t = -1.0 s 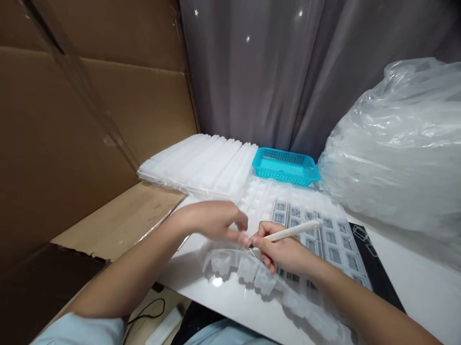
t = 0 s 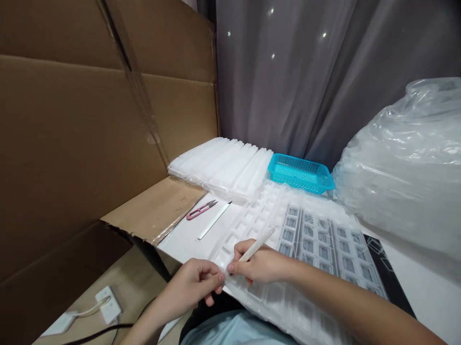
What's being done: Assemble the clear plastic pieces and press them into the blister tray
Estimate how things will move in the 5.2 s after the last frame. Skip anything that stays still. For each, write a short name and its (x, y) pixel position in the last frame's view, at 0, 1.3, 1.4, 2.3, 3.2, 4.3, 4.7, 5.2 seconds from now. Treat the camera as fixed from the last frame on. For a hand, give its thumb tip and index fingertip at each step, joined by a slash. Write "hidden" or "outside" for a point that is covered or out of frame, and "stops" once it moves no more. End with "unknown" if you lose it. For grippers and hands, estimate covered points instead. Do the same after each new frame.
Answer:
white pen-shaped craft knife: (252, 250) (274, 226) (269, 222) (295, 217) (285, 269) (292, 220) (286, 207) (294, 202)
clear plastic blister tray sheet: (292, 264) (293, 263) (293, 263) (302, 262) (303, 266) (296, 259) (293, 256) (293, 257)
left hand: (230, 276)/(220, 291) (230, 258)/(222, 267) (234, 254)/(227, 260) (246, 262)/(245, 269) (250, 270)/(242, 280) (249, 270)/(237, 278) (256, 244)/(261, 229) (256, 249)/(260, 232)
right hand: (228, 271)/(238, 271) (266, 214)/(269, 218) (254, 225)/(261, 229) (267, 215)/(273, 223) (265, 235)/(269, 240) (282, 205)/(283, 210) (265, 216)/(271, 220) (291, 197)/(289, 198)

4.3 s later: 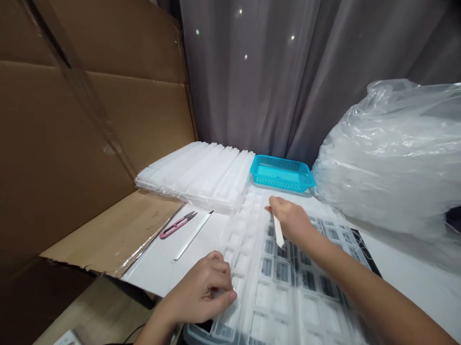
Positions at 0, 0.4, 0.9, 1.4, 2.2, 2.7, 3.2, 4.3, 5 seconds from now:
white pen-shaped craft knife: (277, 227) (271, 214) (278, 207) (272, 201) (272, 192) (274, 190) (275, 193) (274, 184) (283, 176)
left hand: (235, 292)/(222, 305) (242, 260)/(246, 242) (242, 265)/(246, 244) stops
right hand: (267, 212)/(268, 217) (249, 226)/(257, 229) (275, 201)/(274, 203) (253, 211)/(261, 215) (254, 200)/(262, 203) (254, 200)/(263, 202) (257, 201)/(265, 202) (256, 192)/(264, 195) (280, 171)/(279, 172)

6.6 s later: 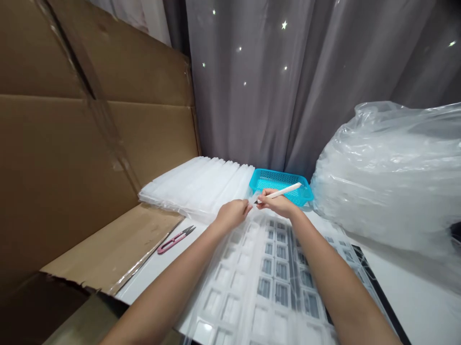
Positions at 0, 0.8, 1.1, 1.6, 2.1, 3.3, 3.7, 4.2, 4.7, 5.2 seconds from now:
white pen-shaped craft knife: (280, 193) (268, 199) (263, 205) (261, 231) (279, 207) (270, 227) (252, 239) (249, 260) (255, 247) (264, 261)
clear plastic blister tray sheet: (282, 283) (280, 277) (282, 278) (282, 277) (281, 277) (284, 286) (283, 288) (283, 291) (283, 293) (278, 287)
left hand: (250, 208)/(246, 207) (246, 206)/(241, 210) (246, 206)/(241, 209) (247, 205)/(241, 210) (247, 206)/(244, 209) (227, 250)/(242, 216) (226, 251)/(243, 217) (219, 278)/(230, 227) (213, 293)/(213, 241) (209, 288)/(211, 241)
right hand: (258, 194)/(265, 199) (245, 211)/(256, 212) (241, 222)/(250, 220) (241, 227)/(245, 229) (272, 206)/(274, 209) (268, 228)/(268, 228) (227, 256)/(238, 258) (236, 243)/(238, 245) (232, 257)/(239, 262) (236, 247)/(239, 250)

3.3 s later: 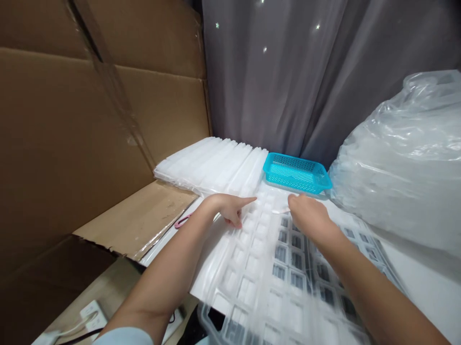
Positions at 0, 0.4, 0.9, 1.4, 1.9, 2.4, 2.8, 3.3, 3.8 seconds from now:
white pen-shaped craft knife: (283, 210) (265, 220) (262, 239) (269, 228) (279, 242) (271, 234) (264, 234) (283, 222) (266, 247)
clear plastic blister tray sheet: (295, 266) (294, 267) (295, 271) (296, 273) (292, 267) (293, 272) (293, 273) (293, 271) (297, 276)
left hand: (239, 228)/(254, 197) (238, 229)/(254, 198) (232, 253)/(241, 207) (226, 266)/(225, 218) (223, 261)/(224, 218) (225, 258)/(225, 219) (224, 258)/(223, 219) (225, 251)/(225, 217) (224, 242)/(220, 217)
right hand: (281, 211)/(281, 210) (240, 234)/(250, 236) (249, 222)/(251, 224) (245, 235)/(251, 240) (250, 226)/(252, 229) (241, 246)/(252, 252) (230, 251)/(244, 255) (280, 221)/(282, 225) (229, 268)/(244, 270)

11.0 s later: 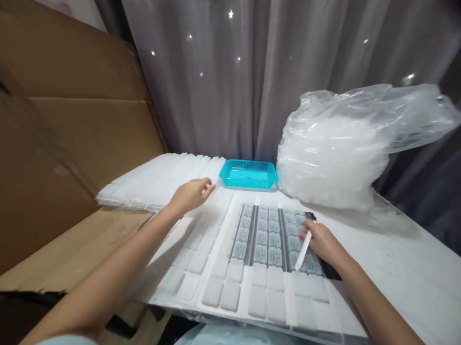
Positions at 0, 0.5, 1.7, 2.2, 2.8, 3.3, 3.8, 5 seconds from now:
white pen-shaped craft knife: (305, 247) hidden (372, 295) (377, 293) (376, 287) (376, 286) (373, 305) (358, 272)
clear plastic blister tray sheet: (245, 251) (248, 251) (251, 244) stops
left hand: (211, 188)/(209, 187) (164, 242)/(158, 241) unknown
right hand: (302, 233)/(304, 235) (200, 235)/(198, 225) (354, 260)/(337, 263) (344, 267)/(330, 253) (333, 280)/(333, 279) (334, 280)/(333, 280) (331, 282)/(330, 287) (322, 260)/(320, 263)

